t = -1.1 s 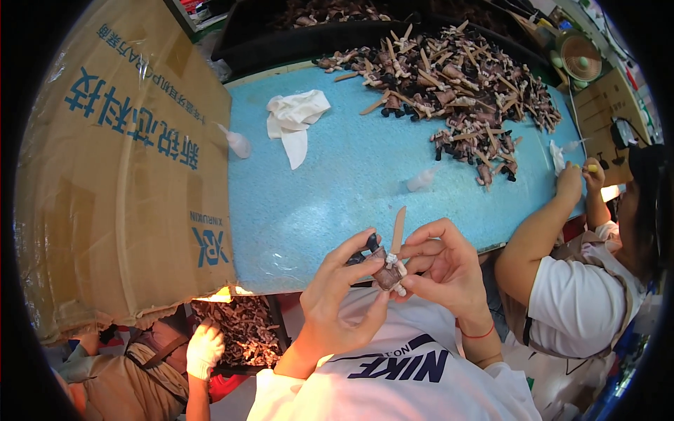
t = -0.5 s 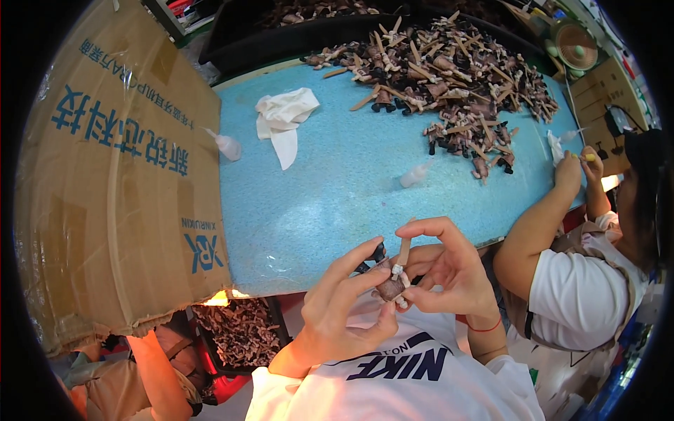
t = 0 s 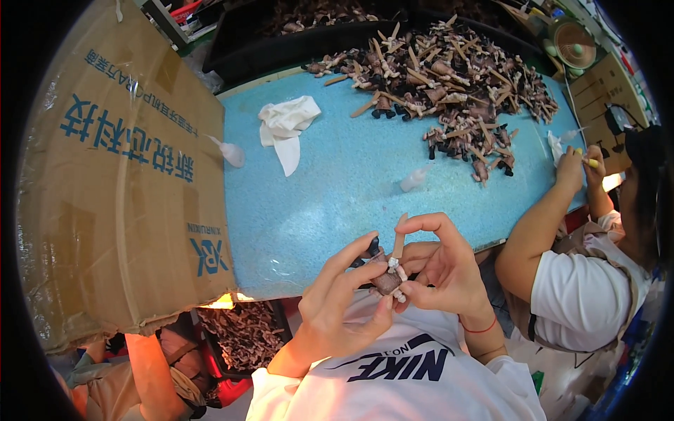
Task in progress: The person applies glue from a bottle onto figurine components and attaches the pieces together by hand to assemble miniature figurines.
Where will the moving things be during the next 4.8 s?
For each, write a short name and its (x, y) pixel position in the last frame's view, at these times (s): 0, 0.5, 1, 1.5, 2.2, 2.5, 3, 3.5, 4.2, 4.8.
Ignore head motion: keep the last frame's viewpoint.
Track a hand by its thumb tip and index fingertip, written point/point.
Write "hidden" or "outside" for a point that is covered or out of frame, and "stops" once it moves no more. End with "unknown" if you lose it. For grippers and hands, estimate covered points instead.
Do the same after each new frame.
brown figurine with tan sword: (386, 278) (389, 274) (377, 254) (385, 262) (394, 266) (396, 271) (396, 281) (403, 284) (421, 270) (420, 271)
left hand: (387, 293)/(378, 263) (385, 291)/(382, 263) (355, 271)/(370, 240) (353, 260)/(391, 246) (366, 273)/(401, 265) (405, 298)/(397, 249) (403, 298)/(393, 257) (398, 301)/(399, 260) (419, 296)/(418, 252) (410, 299)/(424, 252)
right hand: (402, 290)/(398, 228) (405, 286)/(401, 225) (403, 275)/(408, 229) (398, 282)/(404, 249) (408, 285)/(415, 260) (421, 292)/(431, 241) (409, 300)/(410, 246) (413, 303)/(423, 248) (437, 285)/(441, 223) (431, 291)/(459, 209)

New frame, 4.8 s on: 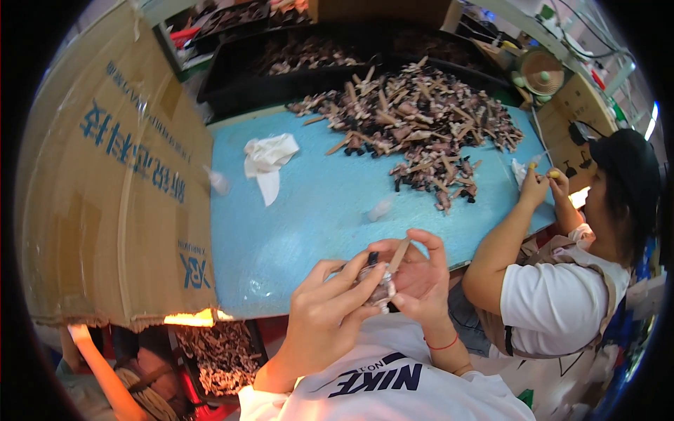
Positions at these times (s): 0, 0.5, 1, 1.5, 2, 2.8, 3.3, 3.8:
brown figurine with tan sword: (379, 285) (367, 289) (362, 291) (369, 289) (369, 290) (367, 285) (368, 292) (360, 287)
left hand: (373, 312)/(381, 268) (370, 315)/(363, 274) (357, 317)/(356, 275) (364, 315)/(367, 274) (367, 314)/(369, 271) (355, 303)/(361, 272) (324, 272)/(372, 272) (322, 271)/(372, 274)
right hand: (391, 303)/(410, 230) (377, 304)/(391, 237) (373, 304)/(384, 241) (381, 306)/(394, 242) (381, 303)/(393, 242) (383, 301)/(401, 239) (383, 315)/(392, 269) (400, 300)/(412, 253)

